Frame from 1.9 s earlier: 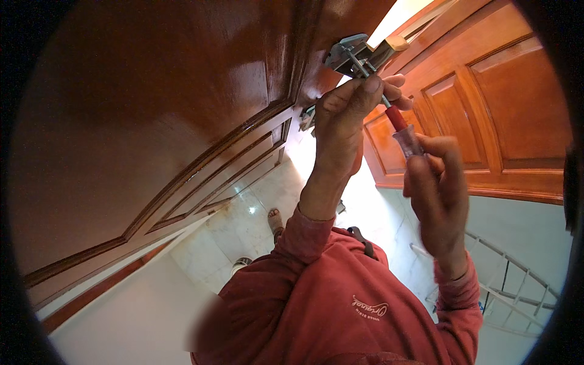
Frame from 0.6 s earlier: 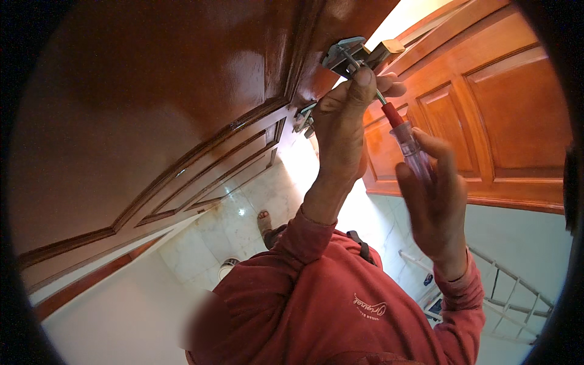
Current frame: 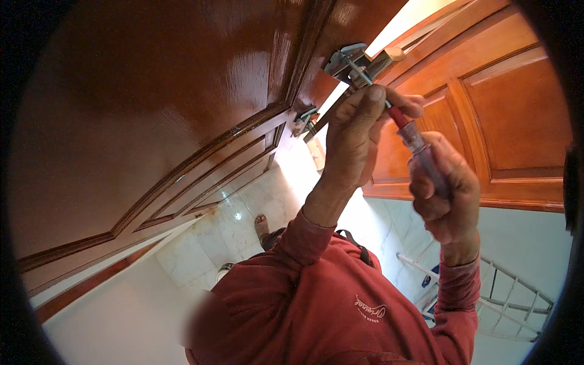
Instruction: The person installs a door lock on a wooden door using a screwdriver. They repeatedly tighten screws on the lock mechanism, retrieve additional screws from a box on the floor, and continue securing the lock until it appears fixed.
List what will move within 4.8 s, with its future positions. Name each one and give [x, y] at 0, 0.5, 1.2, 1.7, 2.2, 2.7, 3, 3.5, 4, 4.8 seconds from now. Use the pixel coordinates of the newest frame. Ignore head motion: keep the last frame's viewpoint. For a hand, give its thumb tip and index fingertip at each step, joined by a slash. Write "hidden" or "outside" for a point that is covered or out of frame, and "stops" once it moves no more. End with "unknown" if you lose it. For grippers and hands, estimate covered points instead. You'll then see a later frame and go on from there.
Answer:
screwdriver with red and clear handle: [398, 117] [404, 112] [393, 118] [400, 119] [414, 107] [401, 112] [409, 110] [402, 113] [402, 123] [394, 124]
left hand: [372, 90]/[402, 96] [375, 79]/[401, 78] [361, 84]/[396, 90] [374, 84]/[409, 104] [391, 77]/[416, 73] [375, 75]/[404, 90] [384, 79]/[411, 85] [366, 75]/[405, 96] [367, 81]/[400, 101] [361, 82]/[394, 97]
right hand: [435, 150]/[420, 139] [441, 149]/[422, 135] [422, 155]/[411, 136] [435, 169]/[404, 153] [452, 142]/[429, 127] [422, 162]/[420, 131] [421, 156]/[414, 129] [414, 157]/[420, 116] [411, 171]/[413, 139] [403, 171]/[410, 130]

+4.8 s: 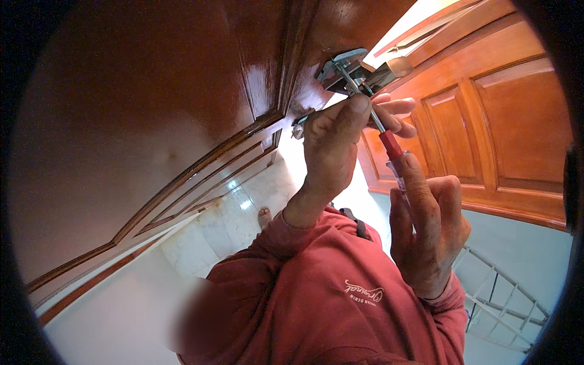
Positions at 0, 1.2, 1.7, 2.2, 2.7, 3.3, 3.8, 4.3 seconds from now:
left hand: [353, 100]/[391, 116] [333, 98]/[393, 102] [322, 94]/[391, 108] [326, 98]/[388, 106] [346, 97]/[395, 105] [357, 108]/[404, 117] [361, 102]/[395, 114] [361, 98]/[392, 107]
right hand: [398, 194]/[407, 156] [409, 200]/[416, 152] [406, 199]/[415, 152] [403, 196]/[411, 152] [391, 193]/[407, 148] [401, 189]/[415, 145] [392, 185]/[406, 139] [408, 189]/[402, 141]

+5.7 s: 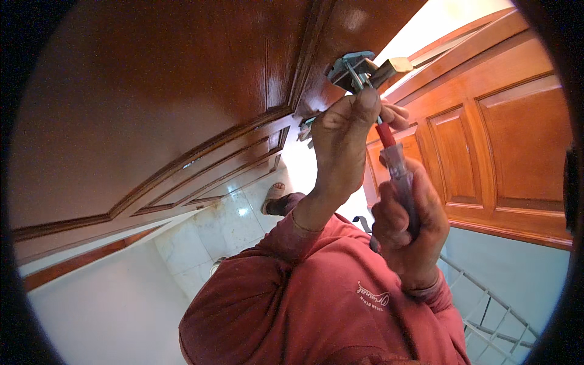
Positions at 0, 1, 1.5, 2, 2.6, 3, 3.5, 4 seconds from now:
left hand: [365, 94]/[392, 116] [357, 130]/[340, 108] [352, 122]/[341, 103] stops
right hand: [424, 174]/[392, 157] [398, 194]/[411, 153] [414, 192]/[411, 143] [397, 192]/[402, 148] [405, 185]/[405, 155] [394, 199]/[410, 145] [408, 192]/[418, 142] [411, 189]/[402, 153]

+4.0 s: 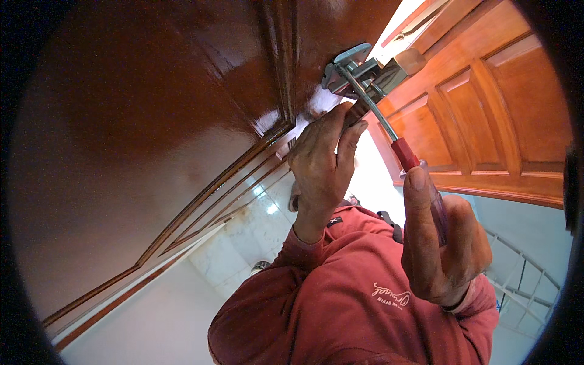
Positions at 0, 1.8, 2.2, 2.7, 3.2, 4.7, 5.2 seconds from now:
screwdriver with red and clear handle: [405, 154] [399, 149] [400, 148] [419, 229] [447, 220] [350, 221] [359, 192]
dark brown wooden door with long handle: [213, 141] [193, 136] [195, 131] [129, 172] [242, 188] stops
left hand: [360, 124]/[343, 107] [356, 117]/[338, 98] [359, 118]/[344, 102] [348, 117]/[325, 107] [323, 128]/[304, 109] [329, 263]/[324, 259] [327, 260]/[322, 256]
right hand: [435, 201]/[422, 170] [408, 193]/[412, 155] [437, 177]/[405, 158] [428, 244]/[417, 224] [445, 227]/[439, 218] [347, 222]/[349, 222] [357, 192]/[358, 193]

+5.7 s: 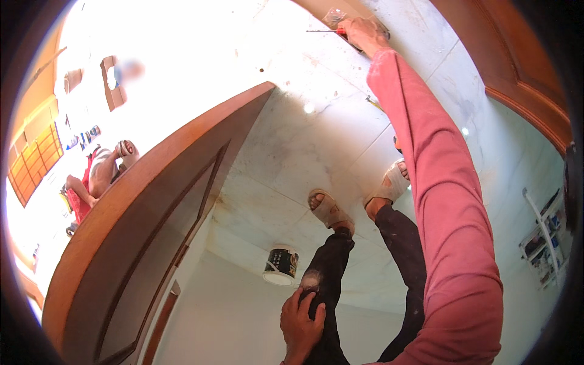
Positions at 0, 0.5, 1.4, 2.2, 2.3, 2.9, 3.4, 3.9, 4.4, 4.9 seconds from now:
screwdriver with red and clear handle: [340, 32] [355, 56] [353, 62] [355, 347] outside hidden hidden hidden hidden hidden
long open cardboard box: [336, 13] [344, 37] [363, 55] stops
left hand: [323, 306]/[312, 295] [322, 305]/[312, 294] [320, 302]/[312, 290] [315, 353]/[333, 338] outside unknown
right hand: [348, 27]/[344, 28] [358, 60]/[360, 61] [359, 67]/[359, 67] [331, 349]/[336, 345] outside unknown

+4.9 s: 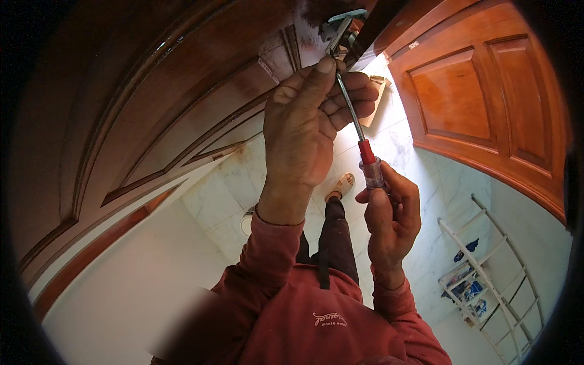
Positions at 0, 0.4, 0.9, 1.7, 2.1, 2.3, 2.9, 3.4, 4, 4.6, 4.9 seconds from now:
screwdriver with red and clear handle: [366, 151] [371, 148] [372, 141] [380, 122] [376, 110] [370, 101] [367, 91] [373, 89] [377, 81] stops
small metal screw: [332, 56] [339, 57] [339, 43] [342, 34] [334, 25] [329, 20] [320, 12] [321, 13] [318, 13] hidden hidden
left hand: [326, 65]/[343, 64] [326, 61]/[349, 62] [333, 51]/[348, 60] [351, 49]/[353, 49] [342, 38]/[342, 46] [338, 39]/[339, 46] [342, 37]/[326, 27] [346, 55]/[376, 69] [352, 46]/[373, 52] [339, 45]/[373, 47] [343, 40]/[368, 46]
right hand: [376, 191]/[383, 167] [374, 191]/[387, 167] [382, 186]/[384, 161] [386, 175]/[397, 147] [384, 161]/[397, 131] [377, 152]/[391, 122] [377, 143]/[388, 109] [417, 120]/[388, 119] [398, 124]/[397, 104] [389, 127]/[379, 111] [391, 124]/[395, 109]

